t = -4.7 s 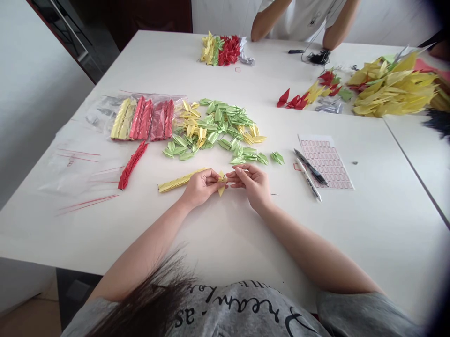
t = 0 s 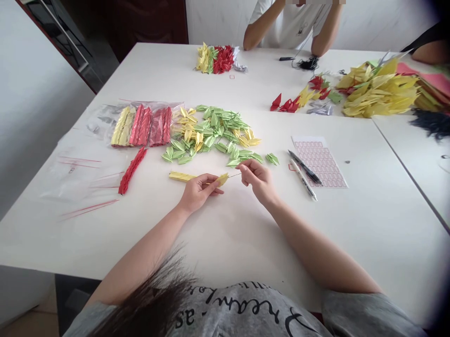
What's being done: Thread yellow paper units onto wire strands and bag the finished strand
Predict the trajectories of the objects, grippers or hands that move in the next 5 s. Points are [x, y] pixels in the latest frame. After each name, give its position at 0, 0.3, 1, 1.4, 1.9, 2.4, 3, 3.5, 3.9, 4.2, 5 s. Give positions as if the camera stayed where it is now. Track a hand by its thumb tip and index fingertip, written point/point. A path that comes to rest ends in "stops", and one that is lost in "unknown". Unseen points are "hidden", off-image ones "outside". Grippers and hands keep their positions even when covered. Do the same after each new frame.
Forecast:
strand of yellow folded paper units on black wire: [197, 180] [201, 177] [199, 185] [196, 190] [192, 192] [198, 190] [198, 190] [200, 191] [203, 200] stops
left hand: [223, 182]/[222, 182] [216, 183]/[217, 172] [212, 182]/[208, 179] [216, 186]/[210, 173] [215, 182]/[213, 176] [218, 182]/[214, 174] [218, 183]/[215, 177] [217, 185]/[212, 188] [219, 192]/[213, 195] stops
right hand: [236, 168]/[237, 171] [226, 177]/[228, 178] [235, 167]/[235, 172] [229, 171]/[232, 177] [225, 174]/[228, 180] [222, 178]/[222, 183] [232, 171]/[230, 171] [228, 172]/[229, 179] [231, 170]/[236, 179] stops

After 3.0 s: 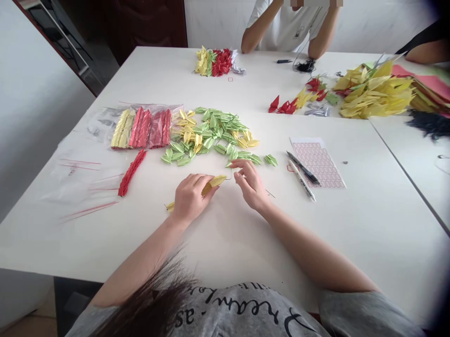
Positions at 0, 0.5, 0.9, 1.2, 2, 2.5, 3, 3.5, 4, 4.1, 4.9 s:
strand of yellow folded paper units on black wire: [197, 192] [199, 193] [202, 201] stops
left hand: [217, 185]/[214, 179] [216, 186]/[212, 189] [218, 193]/[212, 196] [217, 190]/[212, 194] [217, 192]/[213, 196] [216, 190]/[212, 195] [217, 189]/[212, 194] [217, 191]/[212, 194] stops
right hand: [231, 173]/[229, 172] [226, 174]/[228, 180] [229, 172]/[235, 180] [231, 170]/[237, 179] [229, 172]/[237, 179] [230, 173]/[239, 181] [230, 173]/[238, 179] [230, 172]/[238, 179] [230, 172]/[237, 179] stops

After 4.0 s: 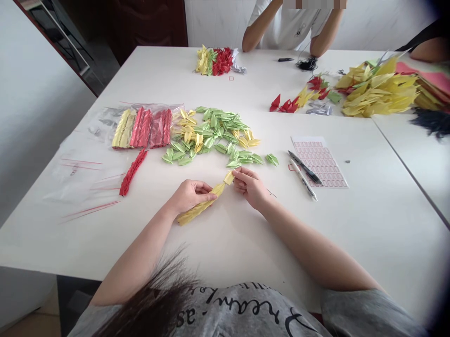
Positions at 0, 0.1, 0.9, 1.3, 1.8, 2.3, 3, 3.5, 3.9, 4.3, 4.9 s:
strand of yellow folded paper units on black wire: [204, 203] [203, 204] [205, 201] [205, 201] [206, 186] [204, 179] [204, 179] [204, 182] [201, 186] [202, 189] [199, 190]
left hand: [219, 197]/[215, 196] [219, 196]/[215, 196] [219, 194]/[215, 196] [220, 192]/[217, 194] [215, 183]/[212, 182] [208, 179]/[209, 177] [206, 180]/[208, 177] [214, 184]/[212, 176] [215, 185]/[208, 184] [218, 188]/[209, 195] [215, 189]/[209, 189]
right hand: [231, 171]/[238, 178] [231, 171]/[238, 178] [229, 172]/[236, 180] [229, 170]/[236, 179] [235, 170]/[236, 177] [234, 174]/[232, 176] [234, 176]/[230, 177] [230, 176]/[233, 182] [227, 174]/[233, 185] [228, 173]/[225, 173] [224, 178]/[222, 179]

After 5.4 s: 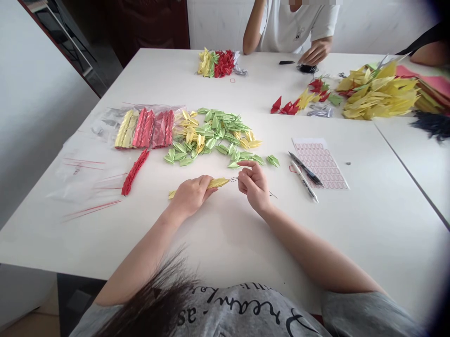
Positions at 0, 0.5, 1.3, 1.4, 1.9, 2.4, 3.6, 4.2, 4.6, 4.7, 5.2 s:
strand of yellow folded paper units on black wire: [199, 187] [198, 185] [198, 182] [197, 182] [200, 183] [204, 183] [204, 186] [204, 185] [204, 185] [205, 185] [212, 185]
left hand: [217, 187]/[210, 185] [214, 185]/[209, 184] [199, 181]/[199, 164] [183, 182]/[183, 166] [176, 186]/[176, 180] [183, 185]/[184, 181] [198, 187]/[198, 181] [199, 187]/[200, 184] [192, 184]/[195, 174] [187, 182]/[191, 178] [196, 194]/[199, 187]
right hand: [239, 172]/[238, 167] [243, 168]/[242, 163] [277, 173]/[278, 166] [254, 176]/[251, 171] [217, 187]/[214, 180] [222, 184]/[219, 182] [208, 189]/[207, 181] [209, 189]/[208, 184] [209, 188]/[208, 184] [209, 189]/[208, 182] [199, 206]/[200, 181]

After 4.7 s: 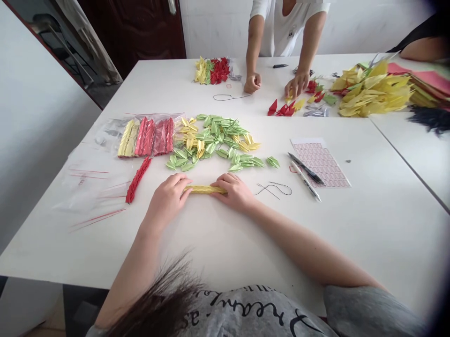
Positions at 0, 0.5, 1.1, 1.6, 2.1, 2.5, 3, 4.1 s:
left hand: [190, 188]/[194, 183] [199, 199]/[201, 192] [208, 202]/[203, 188] [213, 202]/[203, 189] [200, 195]/[199, 184] [188, 187]/[188, 178] [190, 189]/[189, 185] [205, 189]/[204, 185]
right hand: [211, 193]/[210, 187] [202, 210]/[202, 186] [201, 209]/[199, 183] [205, 207]/[207, 181] [211, 201]/[211, 178] [223, 191]/[220, 182] [223, 190]/[220, 184] [212, 189]/[210, 185]

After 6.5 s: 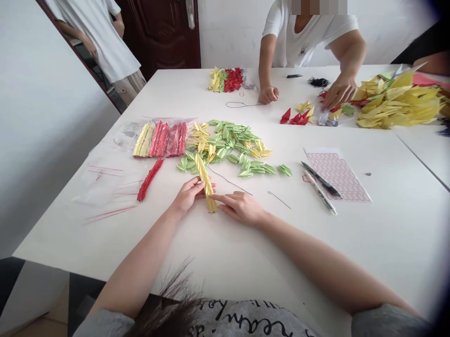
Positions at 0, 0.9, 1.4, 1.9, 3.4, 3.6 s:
strand of yellow folded paper units on black wire: [206, 183] [213, 190] [213, 194] [213, 199] [207, 188] [200, 186]
left hand: [207, 181]/[211, 178] [218, 191]/[220, 187] [219, 196]/[221, 192] [219, 197]/[221, 202] [205, 180]/[211, 185] [198, 176]/[203, 179]
right hand: [219, 207]/[210, 198] [219, 203]/[212, 191] [220, 200]/[216, 184] [239, 187]/[235, 178] [212, 215]/[217, 221] [211, 219]/[217, 226]

